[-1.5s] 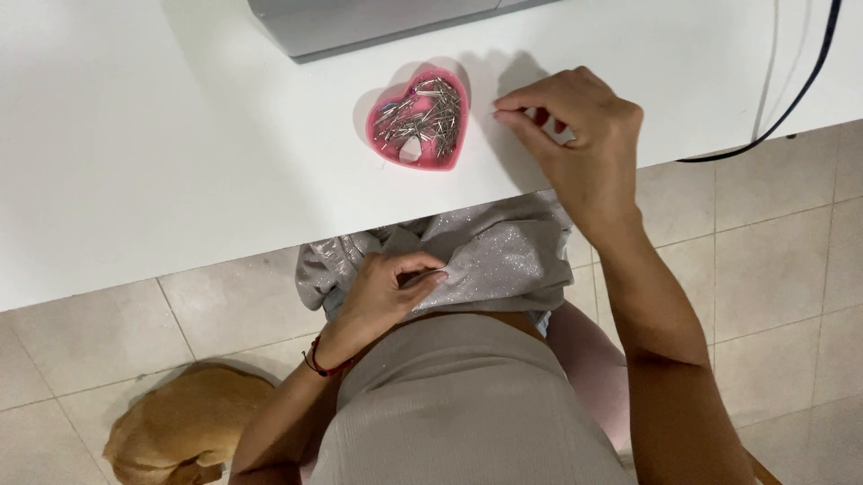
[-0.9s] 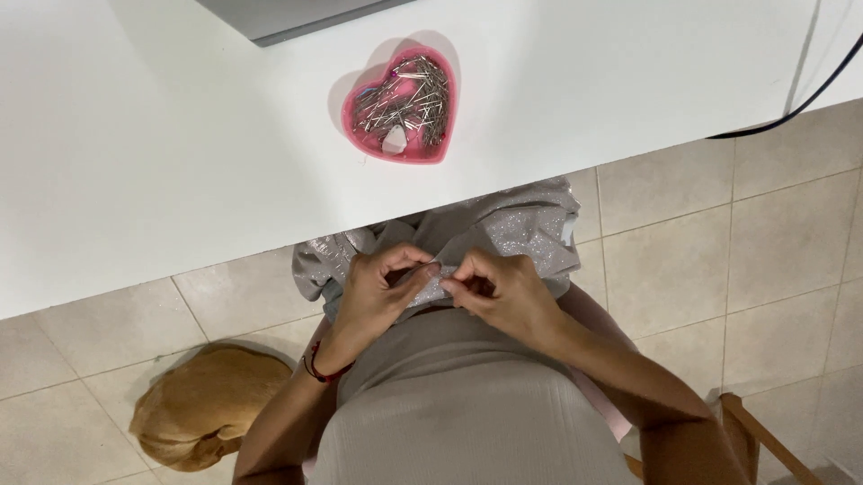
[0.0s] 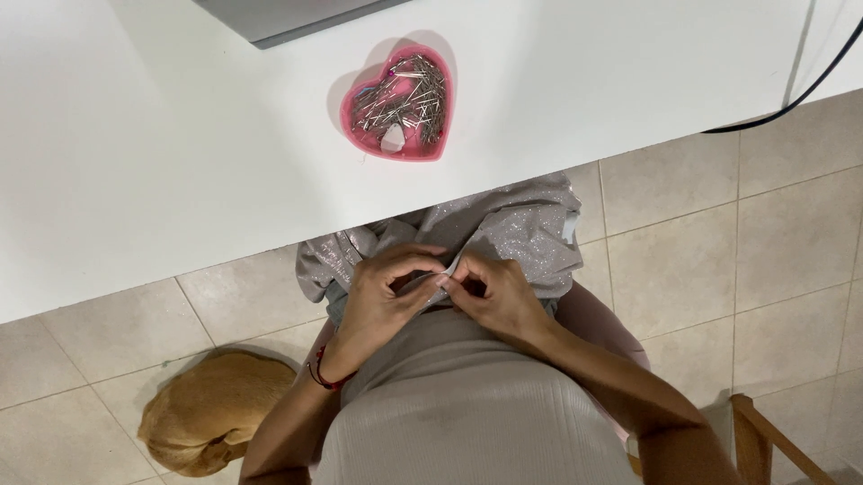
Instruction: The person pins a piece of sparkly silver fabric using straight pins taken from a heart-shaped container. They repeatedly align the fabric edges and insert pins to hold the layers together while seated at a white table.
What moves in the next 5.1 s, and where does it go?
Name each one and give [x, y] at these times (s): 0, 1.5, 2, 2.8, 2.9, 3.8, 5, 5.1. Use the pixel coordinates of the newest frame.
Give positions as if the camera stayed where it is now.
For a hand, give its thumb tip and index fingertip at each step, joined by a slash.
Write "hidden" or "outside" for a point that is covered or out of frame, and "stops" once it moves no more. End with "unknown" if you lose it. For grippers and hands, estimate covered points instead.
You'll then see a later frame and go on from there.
left hand: [443, 275]/[446, 271] [450, 290]/[455, 259] [465, 276]/[478, 270] [471, 286]/[471, 288] [473, 288]/[463, 299] [475, 280]/[480, 276] [460, 265]/[463, 261] [461, 265]/[464, 260]
right hand: [447, 281]/[456, 289] [479, 278]/[476, 246] [487, 276]/[478, 265] [482, 282]/[488, 275] [481, 285]/[487, 280] [488, 274]/[488, 269] [426, 83]/[417, 94] [435, 82]/[420, 97]

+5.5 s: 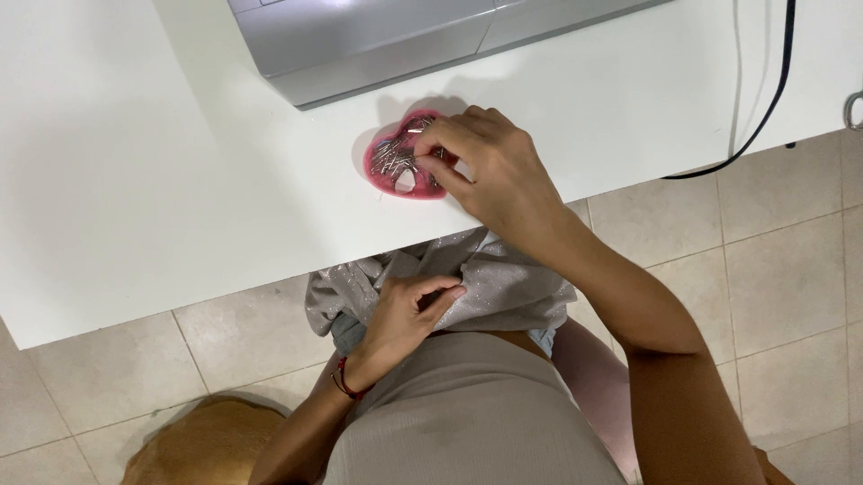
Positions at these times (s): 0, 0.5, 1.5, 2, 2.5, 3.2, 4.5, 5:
straight metal pin: [414, 155] [435, 187] [465, 287] [469, 295] [469, 298] hidden hidden hidden
left hand: [463, 291]/[463, 291] [453, 291]/[463, 285] [450, 287]/[459, 282] [459, 297]/[475, 294] [461, 289]/[466, 278] [463, 303]/[476, 288] [481, 306]/[494, 308] [475, 309]/[496, 303]
right hand: [423, 158]/[422, 157] [449, 192]/[443, 189] [473, 290]/[470, 291] [463, 299]/[471, 296] [470, 305]/[473, 299] [473, 322]/[471, 284] [499, 300]/[491, 302] [495, 308]/[498, 302]

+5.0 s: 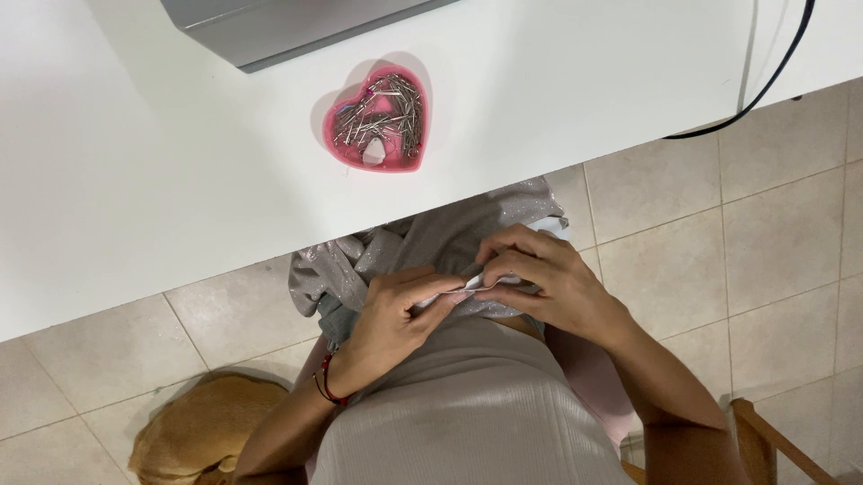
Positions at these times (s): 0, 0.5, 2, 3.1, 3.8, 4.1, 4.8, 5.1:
sparkly silver fabric: [438, 249] [438, 249] [433, 259] [412, 263] [421, 256] [438, 251] stops
straight metal pin: hidden hidden hidden [371, 124] [443, 274] [464, 297] [467, 293] [453, 296]
left hand: [457, 290]/[479, 283] [469, 298]/[481, 288] [478, 305]/[474, 303] [461, 304]/[468, 305] [450, 292]/[453, 286] [447, 282]/[456, 287] [459, 289]/[471, 283] [451, 283]/[456, 276]
right hand: [478, 288]/[480, 283] [482, 284]/[486, 278] [391, 120]/[395, 112] [378, 121]/[383, 124] [455, 277]/[444, 273] [465, 306]/[487, 293] [459, 296]/[478, 279] [453, 304]/[473, 283]

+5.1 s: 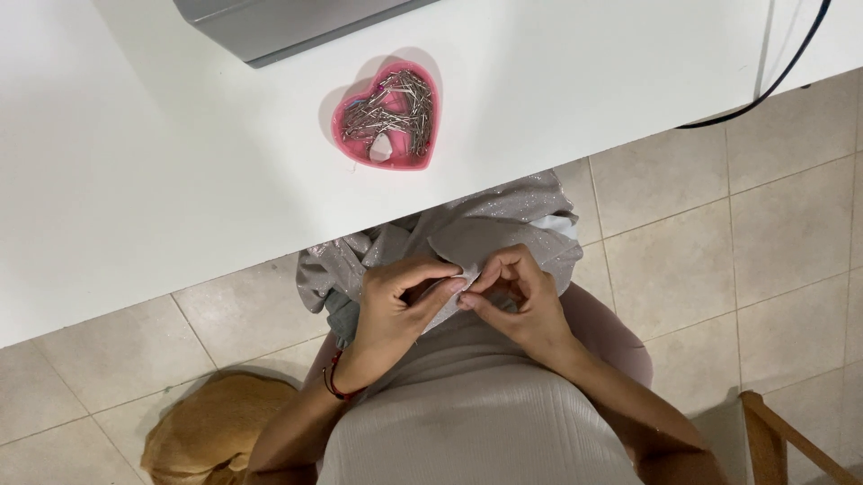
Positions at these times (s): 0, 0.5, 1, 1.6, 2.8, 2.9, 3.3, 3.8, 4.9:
sparkly silver fabric: [452, 242] [453, 245] [449, 247] [469, 294] [436, 381] [445, 423] [489, 368] [463, 299] [464, 251]
left hand: [463, 278]/[468, 271] [452, 277]/[465, 270] [467, 289]/[481, 284] [396, 358]/[377, 326] [341, 416]/[348, 370] [419, 467]/[437, 424] [465, 358]/[458, 315] [295, 332]/[311, 348] [459, 287]/[463, 290]
right hand: [464, 299]/[485, 278] [463, 306]/[490, 292] [475, 326]/[485, 263] [602, 405]/[605, 393] [543, 362]/[595, 370] [518, 403]/[487, 337] [572, 388]/[580, 356] [668, 296]/[678, 284] [505, 294]/[512, 252]

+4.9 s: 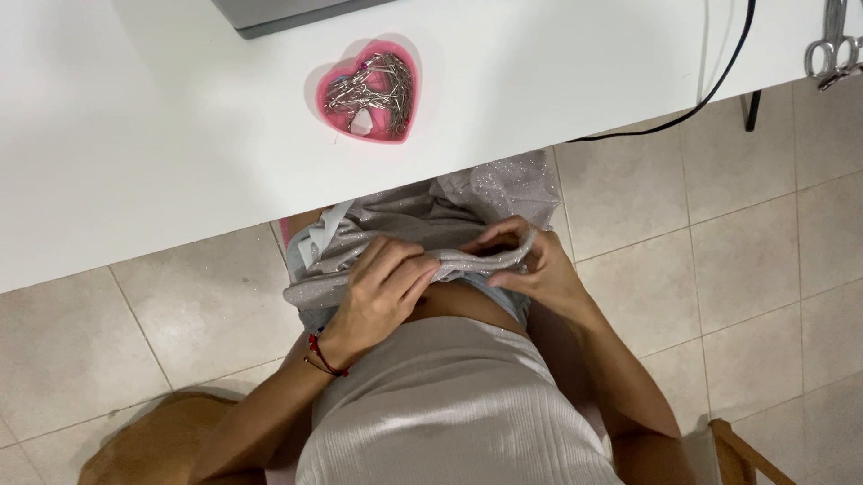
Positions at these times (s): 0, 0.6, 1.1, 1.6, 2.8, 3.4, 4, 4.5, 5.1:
left hand: [437, 264]/[441, 266] [442, 271]/[449, 273] [428, 260]/[437, 257] [438, 266]/[434, 259] [437, 270]/[445, 264] [421, 274]/[437, 272] [430, 281]/[426, 281] [431, 290]/[419, 289] [450, 301]/[440, 299]
right hand: [481, 277]/[488, 237] [465, 265]/[478, 253] [468, 259]/[481, 253] [470, 261]/[484, 254] [453, 273]/[462, 267] [455, 298]/[473, 300] [478, 262]/[483, 255] [482, 268]/[487, 255] [469, 310]/[467, 300]

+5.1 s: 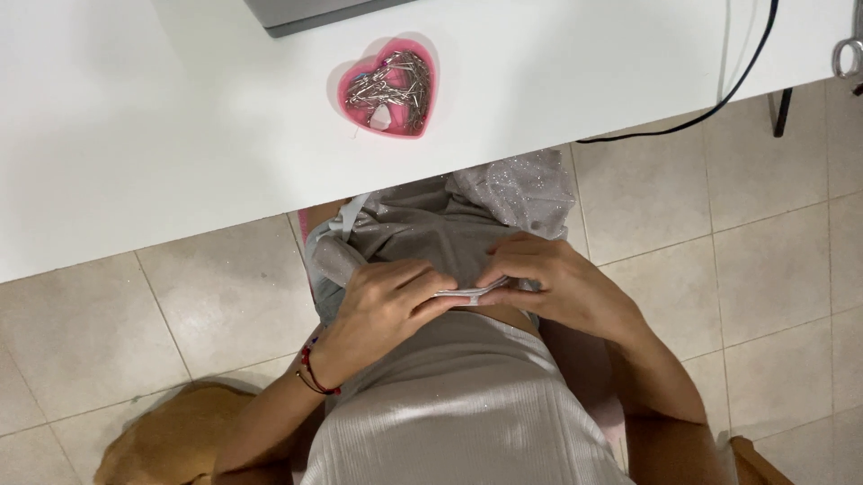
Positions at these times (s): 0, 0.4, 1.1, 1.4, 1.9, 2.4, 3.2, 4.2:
sparkly silver fabric: [448, 236] [449, 242] [443, 226] [441, 224] [445, 226] [445, 228] [442, 231] [525, 283]
left hand: [462, 291]/[453, 288] [349, 270]/[345, 269] [336, 275]/[309, 256] [370, 280]/[343, 248] [382, 277]/[375, 281] [381, 287]/[379, 284] [403, 297]/[398, 286] [445, 312]/[427, 301]
right hand: [481, 301]/[480, 292] [555, 288]/[552, 280] [382, 274]/[381, 269] [390, 279]/[385, 278] [390, 280]/[391, 276] [398, 276]/[401, 268] [407, 288]/[402, 278] [778, 428]/[846, 433]

